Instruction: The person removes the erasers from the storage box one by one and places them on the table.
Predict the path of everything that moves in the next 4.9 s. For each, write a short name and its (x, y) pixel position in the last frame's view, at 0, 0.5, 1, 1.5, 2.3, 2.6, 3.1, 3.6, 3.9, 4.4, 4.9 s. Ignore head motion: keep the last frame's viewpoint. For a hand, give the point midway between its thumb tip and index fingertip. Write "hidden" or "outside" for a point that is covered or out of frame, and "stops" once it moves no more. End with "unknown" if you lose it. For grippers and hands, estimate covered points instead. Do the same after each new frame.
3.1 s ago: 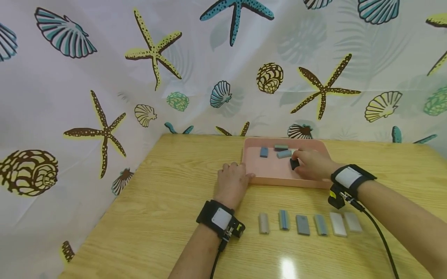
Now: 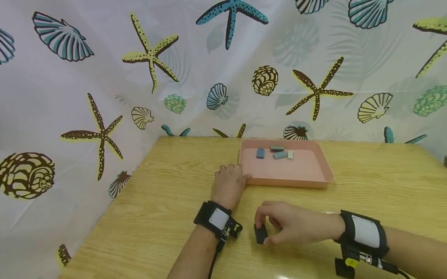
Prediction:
black eraser: (261, 234) (262, 254) stops
pale green eraser: (291, 154) (291, 154) (291, 154) (291, 154) (291, 154) (291, 154) (291, 154) (289, 154) (289, 155) (289, 158) (288, 163)
right hand: (261, 231) (261, 251) (259, 250) (274, 188) (292, 160) (292, 157) (291, 155) (288, 155) (288, 155) (288, 158) (286, 163)

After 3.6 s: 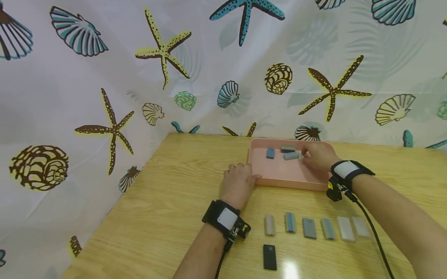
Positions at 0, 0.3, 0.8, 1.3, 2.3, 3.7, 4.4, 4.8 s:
pale green eraser: (301, 156) (301, 156) (301, 160) (300, 165) (291, 206) (294, 253) stops
right hand: (299, 156) (300, 156) (299, 159) (298, 164) (290, 202) (293, 250) (289, 229) (291, 184)

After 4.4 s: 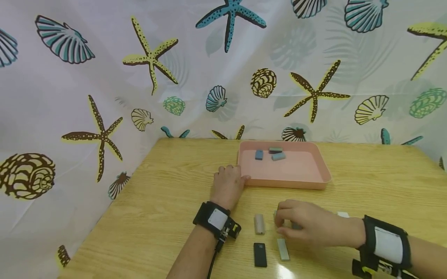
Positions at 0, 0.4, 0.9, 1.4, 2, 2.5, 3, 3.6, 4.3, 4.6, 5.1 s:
light blue eraser: (278, 156) (278, 156) (278, 156) (278, 156) (275, 157) (275, 157) (275, 158) (277, 162) (281, 166) (286, 170) (291, 179)
right hand: (276, 226) (277, 183) (280, 165) (277, 156) (276, 157) (276, 156) (277, 157) (274, 158) (279, 166) (285, 171) (290, 180)

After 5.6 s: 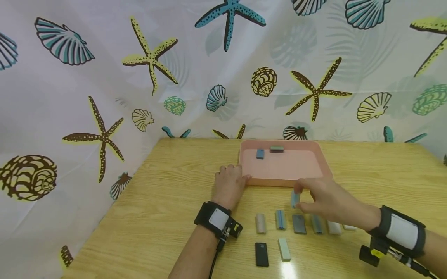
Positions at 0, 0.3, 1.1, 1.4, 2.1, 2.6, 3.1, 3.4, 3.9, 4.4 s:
light blue eraser: (295, 198) (295, 212) (298, 237) (299, 243) stops
right hand: (292, 198) (292, 210) (295, 234) (297, 240) (297, 239) (290, 197) (281, 169) (274, 161) (269, 157) (263, 156)

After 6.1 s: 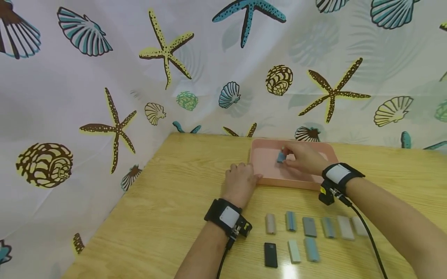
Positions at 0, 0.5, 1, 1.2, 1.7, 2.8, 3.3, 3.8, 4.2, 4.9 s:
wide darker blue eraser: (281, 157) (286, 163) (290, 171) (292, 175) (304, 190) (325, 234) (329, 245) (331, 253) stops
right hand: (281, 157) (285, 160) (292, 171) (295, 175) (306, 190) (326, 229) (330, 242) (330, 250) (328, 252) (310, 195)

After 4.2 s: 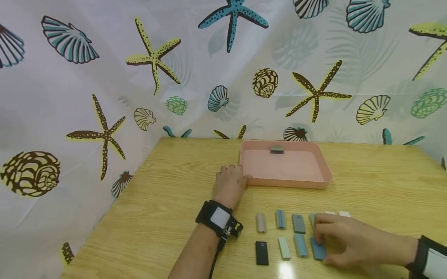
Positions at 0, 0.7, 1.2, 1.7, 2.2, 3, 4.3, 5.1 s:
right hand: (315, 246) (297, 192) (285, 164) (281, 153) (274, 153) (269, 152) (278, 157) unknown

